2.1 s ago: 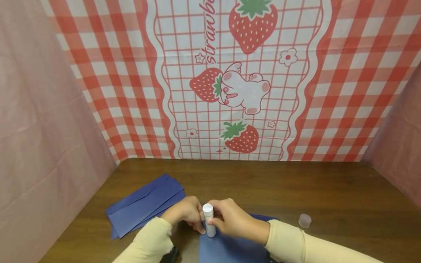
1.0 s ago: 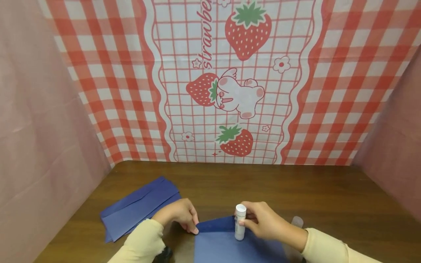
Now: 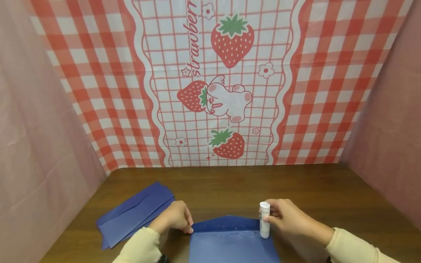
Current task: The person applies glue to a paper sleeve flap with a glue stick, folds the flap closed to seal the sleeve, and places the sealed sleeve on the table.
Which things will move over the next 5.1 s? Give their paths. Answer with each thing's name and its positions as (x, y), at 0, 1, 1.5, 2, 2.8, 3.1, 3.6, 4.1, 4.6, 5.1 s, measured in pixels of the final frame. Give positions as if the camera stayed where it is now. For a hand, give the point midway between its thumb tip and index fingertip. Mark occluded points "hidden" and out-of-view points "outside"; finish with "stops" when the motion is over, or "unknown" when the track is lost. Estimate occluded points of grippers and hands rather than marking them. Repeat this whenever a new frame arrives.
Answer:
blue paper envelope: (232, 245) (224, 238) (226, 245) (227, 246) (226, 246) (226, 244) (222, 240) (224, 243) stops
white glue stick: (264, 220) (250, 193) (243, 213) (242, 224) (229, 220) (227, 223) (228, 224) (249, 224) (249, 225) (234, 223)
left hand: (195, 229) (195, 219) (195, 229) (209, 226) (221, 229) (222, 229) (209, 229) (210, 229) (224, 226) (225, 228)
right hand: (263, 213) (250, 186) (241, 206) (238, 217) (227, 214) (224, 217) (226, 217) (244, 218) (245, 218) (231, 217)

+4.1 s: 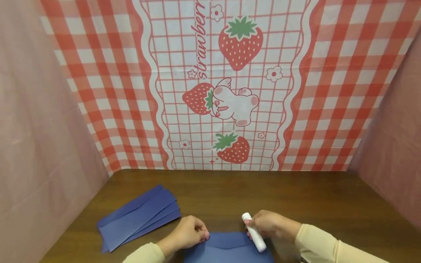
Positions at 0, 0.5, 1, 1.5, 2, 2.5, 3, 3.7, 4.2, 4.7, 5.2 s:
white glue stick: (254, 232) (253, 233) (239, 231) (237, 232) (249, 233) (258, 235) (245, 231) (228, 233) (237, 228) (265, 216) (274, 219)
left hand: (213, 236) (228, 234) (229, 236) (217, 232) (210, 236) (212, 237) (217, 239) (217, 236) (218, 233) (208, 237) (202, 243)
right hand: (248, 225) (249, 226) (235, 225) (233, 226) (243, 225) (251, 228) (239, 224) (224, 227) (233, 219) (261, 207) (268, 209)

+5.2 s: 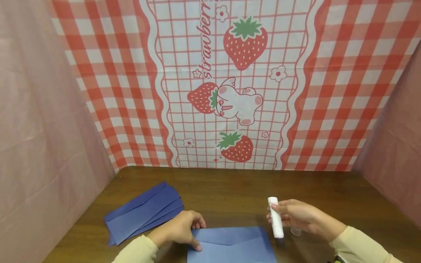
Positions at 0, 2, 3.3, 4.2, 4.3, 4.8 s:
blue paper envelope: (231, 247) hidden (142, 210) (138, 212) stops
white glue stick: (276, 217) (270, 220) (260, 217) (232, 206) (232, 207) (221, 206)
right hand: (271, 208) (266, 211) (256, 207) (235, 199) (235, 201) (237, 197)

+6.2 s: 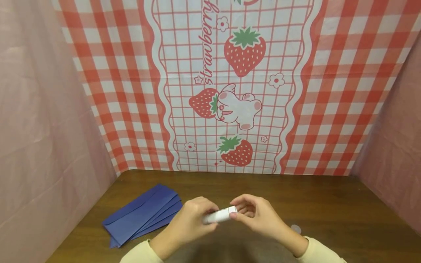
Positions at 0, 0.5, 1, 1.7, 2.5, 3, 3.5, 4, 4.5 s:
white glue stick: (220, 216) (219, 225) (219, 216) (221, 233) (222, 217) (221, 228) (223, 226) (227, 206) (225, 201)
left hand: (221, 218) (223, 227) (222, 220) (223, 235) (223, 219) (225, 230) (226, 229) (225, 206) (227, 197)
right hand: (234, 210) (234, 216) (234, 212) (235, 221) (237, 213) (237, 220) (233, 220) (239, 209) (233, 210)

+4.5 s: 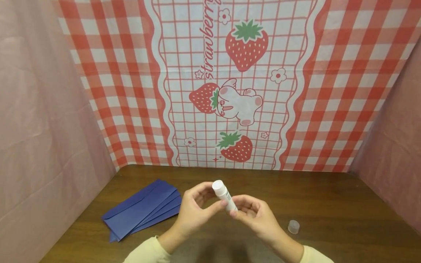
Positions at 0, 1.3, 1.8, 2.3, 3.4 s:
white glue stick: (225, 197) (209, 206) (210, 209) (219, 211) (220, 223)
clear plastic cap: (293, 226) (293, 227) (278, 214) (237, 191) (226, 208)
left hand: (228, 194) (215, 200) (217, 203) (226, 204) (229, 215)
right hand: (233, 206) (291, 223) (280, 209) (242, 189) (227, 203)

